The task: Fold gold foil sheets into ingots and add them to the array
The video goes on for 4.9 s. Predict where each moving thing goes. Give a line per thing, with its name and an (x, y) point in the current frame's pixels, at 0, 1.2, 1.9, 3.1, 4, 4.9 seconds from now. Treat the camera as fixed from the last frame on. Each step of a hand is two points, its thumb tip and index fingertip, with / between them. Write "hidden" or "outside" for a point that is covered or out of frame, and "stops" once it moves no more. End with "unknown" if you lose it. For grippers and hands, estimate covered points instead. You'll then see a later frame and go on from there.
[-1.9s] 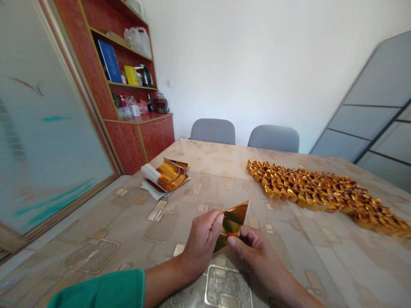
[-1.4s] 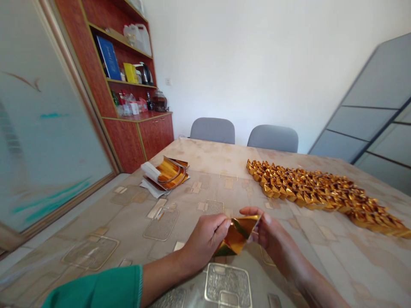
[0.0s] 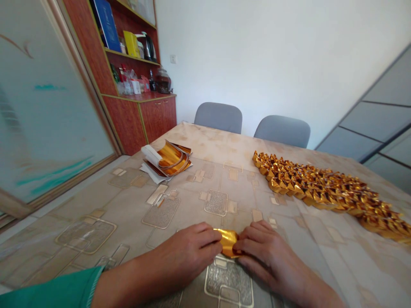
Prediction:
folded gold foil sheet: (228, 241) (230, 236) (230, 237) (224, 233) (241, 231) (243, 237)
left hand: (218, 257)/(231, 256) (214, 265)/(232, 251) (216, 267)/(230, 252) (221, 236)/(221, 228) (237, 224)/(231, 231) (245, 238)/(232, 231)
right hand: (236, 257)/(235, 261) (236, 231)/(241, 238) (233, 231)/(237, 235) (234, 231)/(235, 233) (255, 216)/(250, 214) (254, 218)/(256, 233)

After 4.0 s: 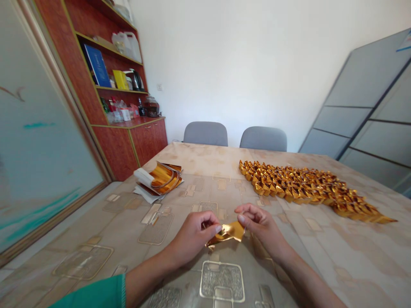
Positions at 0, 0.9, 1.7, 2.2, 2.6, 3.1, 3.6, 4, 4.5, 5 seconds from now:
folded gold foil sheet: (228, 233) (229, 237) (226, 220) (221, 224) (220, 225) (222, 228) (221, 225) (220, 217) stops
left hand: (223, 227)/(220, 234) (231, 238)/(220, 235) (224, 225)/(230, 221) (221, 221)/(226, 214) (220, 218)/(219, 204) (222, 220)/(220, 200) (222, 219)/(202, 190) (224, 224)/(211, 194) (227, 226)/(228, 219) (227, 225)/(231, 221)
right hand: (237, 217)/(235, 217) (235, 218)/(240, 232) (228, 229)/(235, 240) (224, 231)/(233, 240) (230, 232)/(225, 208) (228, 239)/(218, 235) (230, 243)/(223, 238) (228, 229)/(232, 237) (229, 224)/(233, 236) (229, 225)/(229, 239)

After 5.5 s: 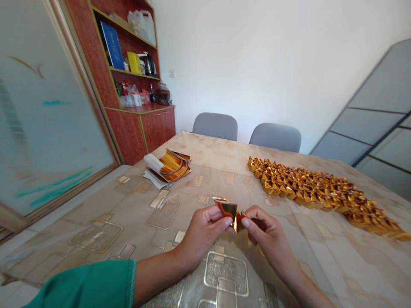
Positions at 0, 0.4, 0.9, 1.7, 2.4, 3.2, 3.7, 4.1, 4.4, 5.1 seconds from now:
folded gold foil sheet: (231, 213) (233, 215) (232, 214) (227, 214) (228, 215) (230, 212) (228, 214) (228, 213) (229, 215) (237, 220)
left hand: (236, 220)/(241, 215) (237, 223)/(244, 216) (239, 224)/(243, 221) (233, 216)/(231, 211) (233, 220)/(232, 218) (236, 219)/(235, 211) (236, 229)/(232, 213) (234, 225)/(227, 201) (235, 229)/(227, 204) (234, 224)/(233, 210)
right hand: (244, 218)/(247, 229) (242, 219)/(244, 225) (240, 226)/(238, 230) (241, 220)/(241, 217) (233, 225)/(238, 235) (236, 220)/(241, 232) (235, 224)/(241, 237) (233, 226)/(240, 239) (229, 230)/(239, 239) (241, 224)/(238, 228)

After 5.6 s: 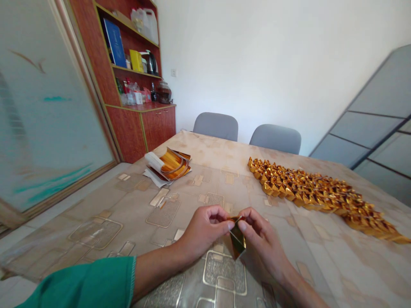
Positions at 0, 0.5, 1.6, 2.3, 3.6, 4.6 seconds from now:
folded gold foil sheet: (237, 236) (237, 239) (237, 233) (230, 227) (231, 224) (233, 216)
left hand: (235, 224)/(229, 226) (239, 224)/(232, 229) (237, 220)/(231, 225) (229, 215)/(224, 219) (230, 212)/(223, 214) (235, 220)/(228, 221)
right hand: (240, 222)/(238, 227) (241, 218)/(240, 229) (236, 221)/(239, 230) (234, 237)/(224, 236) (238, 236)/(227, 223) (235, 222)/(239, 232)

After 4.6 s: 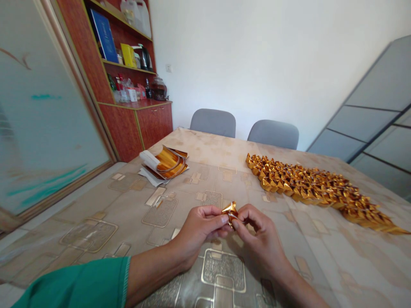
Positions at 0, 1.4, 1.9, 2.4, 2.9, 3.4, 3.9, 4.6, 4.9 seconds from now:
folded gold foil sheet: (231, 213) (230, 207) (227, 209) (226, 210) (235, 237) (227, 223) (235, 222) (233, 218) (230, 216)
left hand: (233, 218)/(226, 219) (230, 214)/(228, 209) (229, 212)/(228, 207) (228, 219)/(229, 213) (227, 226)/(238, 230) (228, 212)/(219, 208) (236, 229)/(232, 223) (220, 216)/(230, 222) (228, 221)/(227, 204)
right hand: (233, 220)/(238, 230) (232, 224)/(234, 203) (231, 228)/(227, 223) (234, 221)/(232, 212) (239, 221)/(237, 198) (238, 225)/(234, 200) (238, 225)/(236, 223) (235, 216)/(236, 195) (231, 213)/(232, 195)

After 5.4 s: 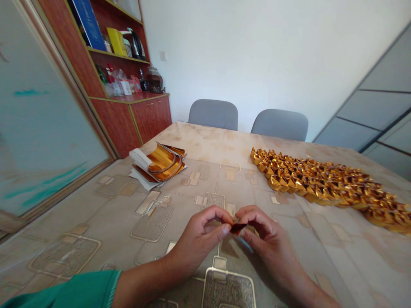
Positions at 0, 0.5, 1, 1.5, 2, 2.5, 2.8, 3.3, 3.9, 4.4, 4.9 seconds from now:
folded gold foil sheet: (238, 229) (238, 228) (235, 221) (234, 222) (235, 221) (232, 218) (232, 220) (226, 216) (231, 223) (230, 216) (233, 218)
left hand: (232, 227)/(232, 226) (234, 235)/(232, 219) (228, 224)/(223, 217) (228, 223)/(228, 210) (232, 229)/(228, 212) (228, 213)/(226, 204) (236, 232)/(236, 212) (228, 217)/(228, 212) (230, 219)/(229, 212) (231, 216)/(228, 209) (234, 225)/(230, 212)
right hand: (238, 230)/(241, 231) (243, 220)/(237, 223) (235, 231)/(236, 221) (237, 228)/(235, 223) (244, 219)/(240, 218) (245, 220)/(242, 222) (249, 222)/(240, 229) (249, 226)/(239, 219) (250, 226)/(244, 229) (245, 226)/(244, 227) (239, 235)/(239, 215)

